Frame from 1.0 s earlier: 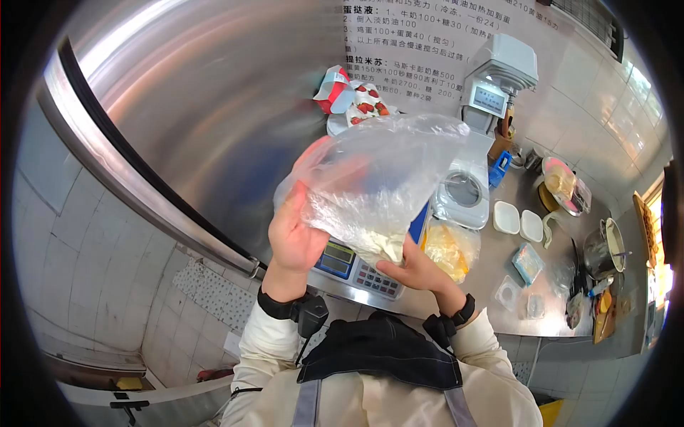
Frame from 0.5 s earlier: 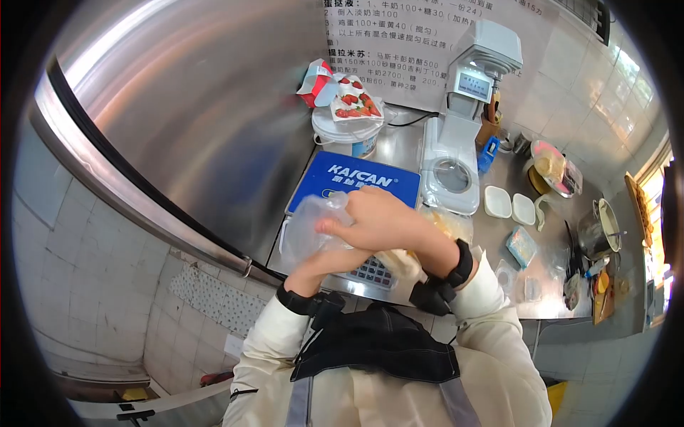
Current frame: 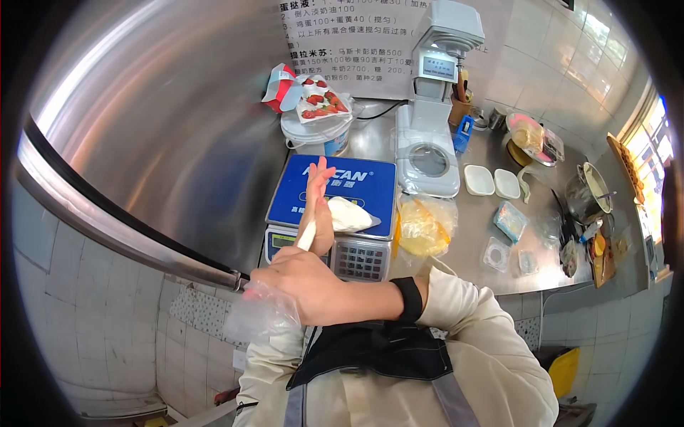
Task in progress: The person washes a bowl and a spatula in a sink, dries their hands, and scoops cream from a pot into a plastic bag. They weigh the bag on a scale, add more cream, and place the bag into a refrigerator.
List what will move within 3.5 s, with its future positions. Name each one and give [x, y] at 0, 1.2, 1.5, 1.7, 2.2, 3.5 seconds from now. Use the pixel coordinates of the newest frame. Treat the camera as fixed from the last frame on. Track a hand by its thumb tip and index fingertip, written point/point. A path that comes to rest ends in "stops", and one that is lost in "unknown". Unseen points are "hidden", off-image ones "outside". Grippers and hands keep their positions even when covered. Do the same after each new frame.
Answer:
clear plastic bag of white cream: [333, 217] [313, 229] [308, 212] [307, 184] [316, 174] hidden
left hand: [317, 190]/[329, 173] [303, 203]/[327, 187] [308, 188]/[322, 198] [317, 190]/[314, 206] [300, 202]/[287, 214] [496, 371]/[483, 370]
right hand: [265, 308]/[265, 291] [333, 233]/[322, 228] [364, 254]/[356, 240] [433, 294]/[434, 276] [527, 319]/[526, 312] [529, 338]/[524, 328]

